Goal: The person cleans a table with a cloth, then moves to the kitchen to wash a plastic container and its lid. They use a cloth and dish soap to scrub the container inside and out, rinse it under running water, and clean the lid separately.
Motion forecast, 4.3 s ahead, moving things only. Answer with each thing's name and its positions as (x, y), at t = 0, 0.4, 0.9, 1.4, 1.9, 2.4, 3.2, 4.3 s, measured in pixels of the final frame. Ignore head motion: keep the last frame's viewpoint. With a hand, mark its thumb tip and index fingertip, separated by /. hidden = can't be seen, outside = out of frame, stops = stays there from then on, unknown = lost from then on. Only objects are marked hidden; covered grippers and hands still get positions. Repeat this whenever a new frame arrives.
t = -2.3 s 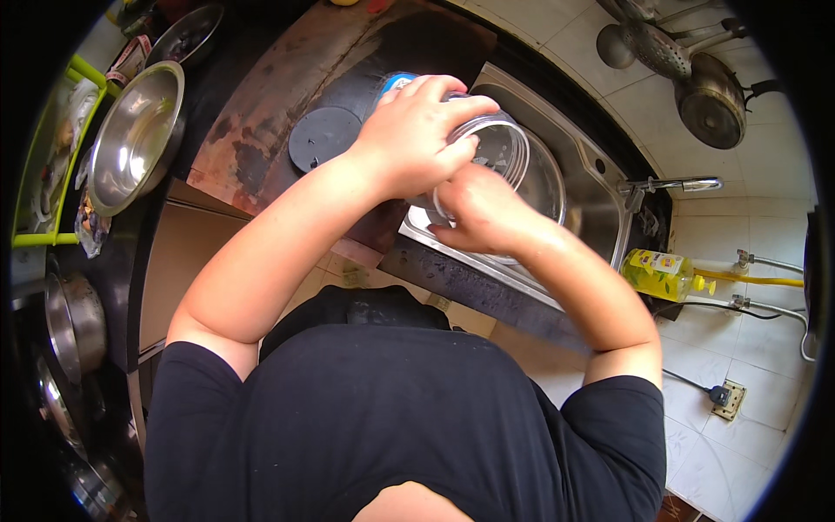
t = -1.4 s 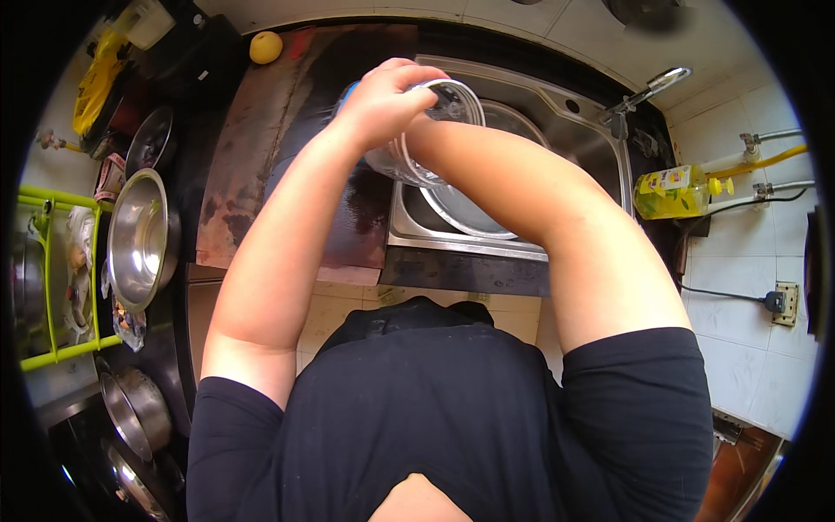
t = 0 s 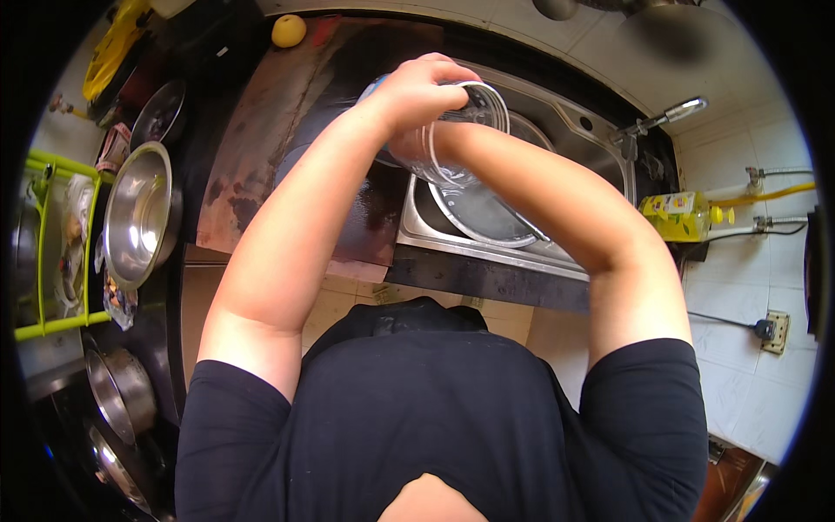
clear plastic jar with blue label: (437, 130) (443, 128) (424, 128) (429, 137) (426, 137) (434, 149) (425, 144) (424, 132)
left hand: (451, 99)/(471, 84) (463, 90)/(477, 81) (443, 102)/(453, 71) (448, 109)/(467, 82) (451, 116)/(472, 90) (460, 126)/(485, 102) (442, 118)/(471, 95) (427, 97)/(453, 69)
right hand: (394, 153)/(383, 145) (474, 185)/(455, 165) (405, 150)/(395, 137) (409, 141)/(398, 132) (417, 158)/(397, 151) (415, 143)/(404, 133) (453, 176)/(458, 162) (441, 160)/(428, 159)

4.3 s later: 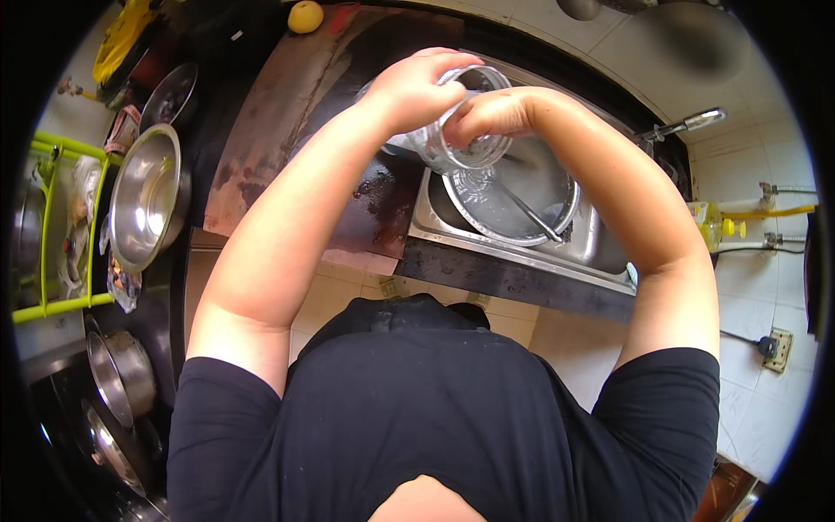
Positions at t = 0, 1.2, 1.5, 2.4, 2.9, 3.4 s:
clear plastic jar with blue label: (441, 124) (449, 121) (441, 123) (436, 118) (449, 115) (464, 111)
small light blue cloth: hidden hidden hidden hidden (472, 114) (457, 153)
left hand: (446, 89)/(474, 62) (461, 90)/(483, 68) (452, 90)/(480, 67) (445, 93)/(469, 66) (469, 69)/(465, 54) (513, 100)/(505, 68)
right hand: (457, 154)/(443, 152) (436, 117)/(430, 115) (414, 124)/(409, 124) (412, 125)/(408, 117) (458, 72)/(442, 71) (496, 156)/(483, 131)

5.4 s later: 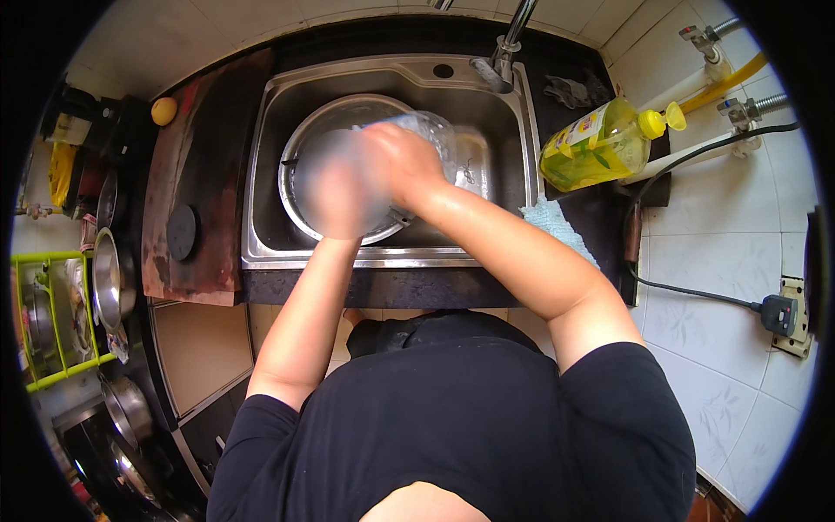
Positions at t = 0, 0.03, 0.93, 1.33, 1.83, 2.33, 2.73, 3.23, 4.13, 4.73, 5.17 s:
clear plastic jar with blue label: (415, 146) (414, 143) (402, 139) (386, 132) (351, 126) (297, 176) (273, 177) (380, 159) (237, 203) stops
round black lid: (181, 232) (181, 232) (181, 232) (181, 232) (181, 232) (181, 232) (181, 232) (192, 220) (286, 193) (299, 168) (296, 155)
small light blue cloth: (391, 125) (388, 122) (385, 118) (427, 96) (362, 77) (471, 169) (415, 205) (458, 204) (305, 136) (291, 191) (305, 176)
left hand: (350, 161)/(356, 174) (345, 159)/(351, 172) (332, 156)/(338, 160) (336, 168)/(345, 174) (299, 159)/(310, 175) (364, 177)/(345, 171) (342, 214)/(336, 220) (218, 223)/(184, 205) (261, 160)/(321, 154) (261, 165)/(321, 161) (265, 157)/(311, 152)
right hand: (370, 150)/(367, 139) (377, 151)/(374, 137) (386, 152)/(373, 134) (440, 87)/(438, 79) (397, 97)/(376, 82) (469, 121)/(466, 143) (378, 161)/(408, 174) (453, 164)/(452, 176) (306, 155)/(309, 141) (299, 189)/(290, 184) (291, 187)/(294, 180)

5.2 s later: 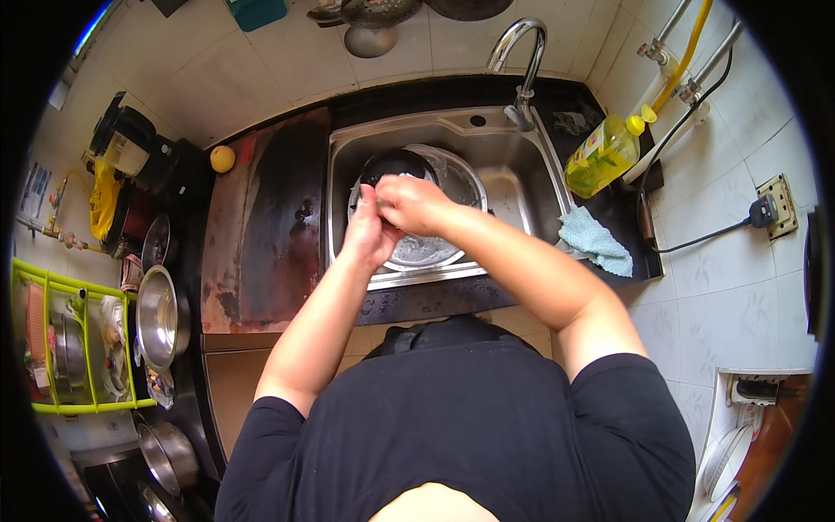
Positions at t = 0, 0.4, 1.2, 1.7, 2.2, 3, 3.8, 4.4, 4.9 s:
round black lid: (397, 180) (394, 176) (383, 173) (413, 168) (407, 183) (455, 155) (460, 176) (454, 170) (463, 183)
small light blue cloth: (399, 200) (408, 191) (403, 195) (430, 143) (383, 151) (504, 147) (494, 195) (483, 167) (499, 176)
left hand: (367, 183)/(398, 184) (369, 174)/(381, 172) (356, 173)/(405, 171) (417, 189)/(405, 159) (432, 199)/(420, 162) (447, 156)/(442, 146) (434, 181)/(447, 181) (440, 174)/(438, 169) (439, 185)/(433, 188)
right hand: (390, 208)/(390, 204) (405, 235)/(398, 220) (391, 215)/(389, 199) (422, 171)/(423, 157) (391, 180)/(380, 171) (500, 133)/(514, 118) (467, 181)/(465, 170) (471, 182)/(488, 180) (478, 190)/(483, 184)

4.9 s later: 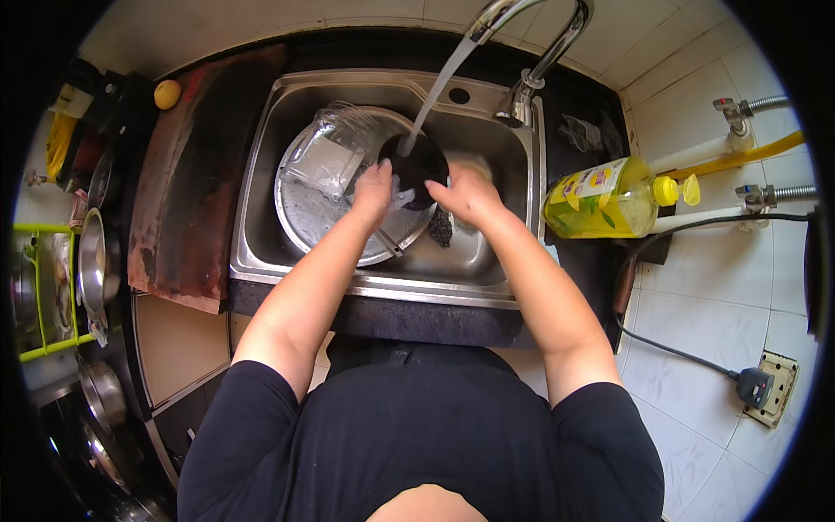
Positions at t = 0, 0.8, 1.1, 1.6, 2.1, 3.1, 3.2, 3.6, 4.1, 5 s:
round black lid: (414, 171) (396, 175) (387, 172) (411, 168) (405, 172) (414, 171) (409, 169) (410, 157) (428, 159) (422, 176)
small light blue cloth: (459, 179) (483, 205) stops
light blue textured cloth: (537, 322) (537, 322) (537, 322) (537, 322) (536, 272) (424, 196) (421, 217) (460, 160) (446, 207) (430, 234)
left hand: (388, 163)/(384, 162) (387, 183)/(379, 175) (372, 187)/(359, 173) (390, 180)/(399, 176) (397, 191)/(394, 169) (388, 159)/(418, 163) (382, 157)/(404, 159) (390, 152)/(392, 144) (409, 163)/(410, 149) (410, 188)/(404, 175)
right hand: (427, 187)/(440, 177) (412, 172)/(412, 171) (406, 151)/(407, 149) (438, 156)/(441, 139) (541, 287)/(547, 274) (404, 190)/(410, 178) (406, 171)/(404, 163) (445, 152)/(451, 153) (469, 134)/(450, 139) (453, 178)/(439, 188)

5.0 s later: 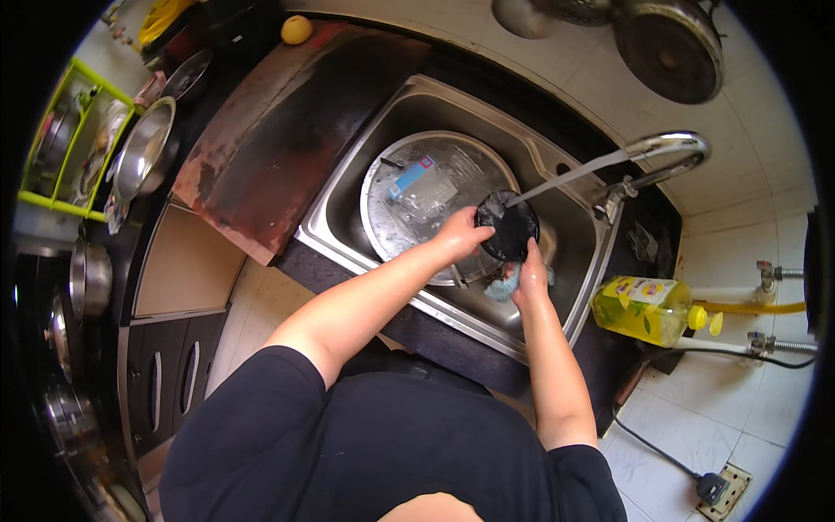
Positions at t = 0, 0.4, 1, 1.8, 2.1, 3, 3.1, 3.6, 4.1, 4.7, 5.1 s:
clear plastic jar with blue label: (428, 185) (428, 185) (428, 185) (428, 185) (428, 185) (428, 185) (428, 185) (428, 185) (465, 202) (512, 232) (519, 223)
round black lid: (506, 226) (502, 225) (238, 118) (228, 125) stops
light blue textured cloth: (509, 282) (518, 279) (523, 268) (493, 241) (497, 272) (366, 88) (358, 88) (281, 229) (482, 280) (502, 289) (527, 289)
left hand: (494, 232)/(489, 218) (467, 227)/(488, 214) (227, 117)/(238, 126) (502, 248)/(510, 230) (528, 266)/(510, 261) (251, 181)/(252, 170) (232, 188)/(234, 179) (274, 143)/(281, 137) (439, 216)/(434, 182) (517, 215)/(512, 196) (477, 203)/(497, 222)
right hand: (530, 239)/(514, 242) (511, 266)/(518, 254) (552, 252)/(533, 245) (467, 261)/(460, 241) (463, 270)/(469, 259) (352, 115)/(360, 94) (346, 118)/(336, 103) (298, 253)/(288, 254) (493, 229)/(506, 231) (543, 242)/(531, 251) (571, 249)/(557, 254)

